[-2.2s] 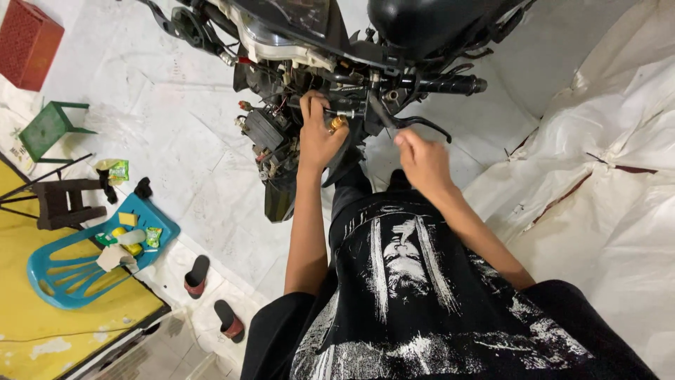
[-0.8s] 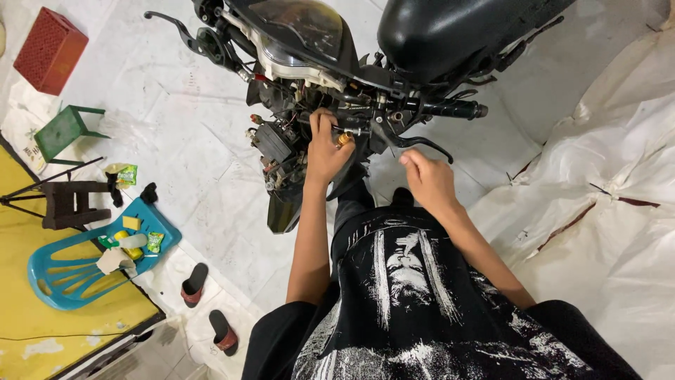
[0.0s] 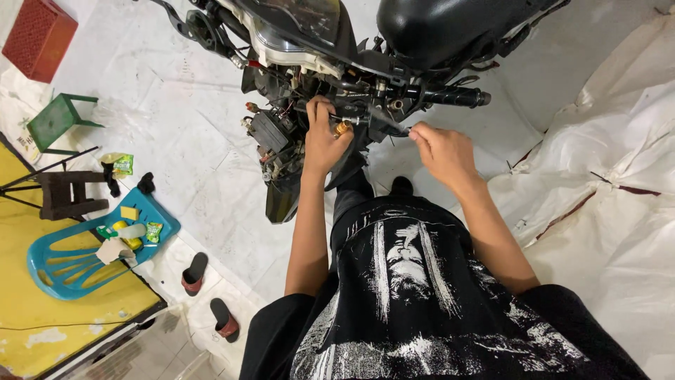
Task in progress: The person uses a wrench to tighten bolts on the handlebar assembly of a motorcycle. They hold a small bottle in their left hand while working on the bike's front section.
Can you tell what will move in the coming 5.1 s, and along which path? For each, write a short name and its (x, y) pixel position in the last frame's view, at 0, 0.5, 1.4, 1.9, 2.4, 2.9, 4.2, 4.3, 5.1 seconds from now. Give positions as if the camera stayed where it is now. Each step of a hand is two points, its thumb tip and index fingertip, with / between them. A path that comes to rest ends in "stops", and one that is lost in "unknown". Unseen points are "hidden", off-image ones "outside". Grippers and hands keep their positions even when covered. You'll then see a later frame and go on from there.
right hand: (414, 134)/(415, 138) (419, 127)/(420, 129) (397, 141)/(393, 149) (395, 153)/(388, 162) (393, 143)/(385, 152) (398, 155)/(391, 165) (395, 156)/(395, 170) (396, 150)/(394, 163) (388, 146)/(387, 165)

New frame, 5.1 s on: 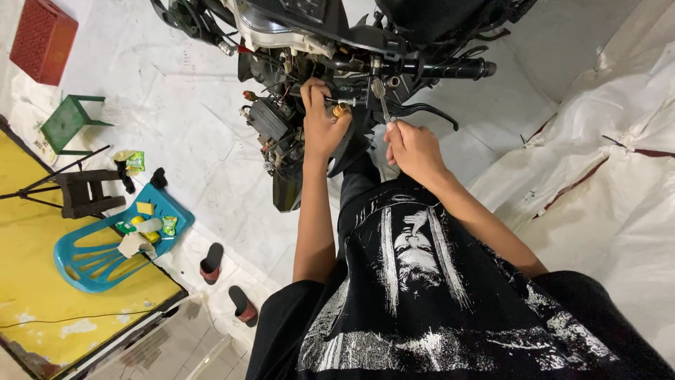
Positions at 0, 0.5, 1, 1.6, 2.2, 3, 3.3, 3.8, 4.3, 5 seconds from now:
metal wrench: (384, 106) (381, 111) (378, 110) (386, 114) (382, 129) (385, 111) (391, 104) (391, 112) (392, 117) (411, 122)
small yellow-orange bottle: (339, 111) (336, 108) (334, 118) (333, 125) (332, 126) (328, 136) (322, 151) (318, 152) (320, 156) (323, 159)
left hand: (346, 110)/(329, 98) (342, 109)/(325, 93) (343, 117)/(324, 103) (342, 127)/(324, 107) (340, 125)/(323, 107) (339, 130)/(316, 98) (334, 144)/(333, 156) (323, 138)/(326, 164) (329, 140)/(323, 163) (335, 159)/(336, 153)
right hand: (388, 128)/(388, 148) (390, 135)/(390, 153) (382, 133)/(378, 151) (387, 134)/(379, 154) (387, 146)/(380, 164) (392, 130)/(390, 147) (400, 123)/(404, 139) (405, 128)/(419, 137) (407, 134)/(414, 143) (425, 134)/(434, 141)

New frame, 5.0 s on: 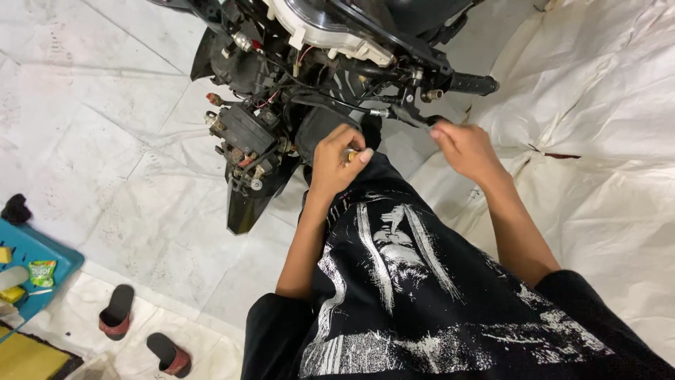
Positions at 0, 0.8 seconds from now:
metal wrench: (418, 122) (429, 103)
left hand: (375, 153)/(363, 149) (381, 150)/(365, 103)
right hand: (434, 133)/(439, 140) (444, 114)/(447, 125)

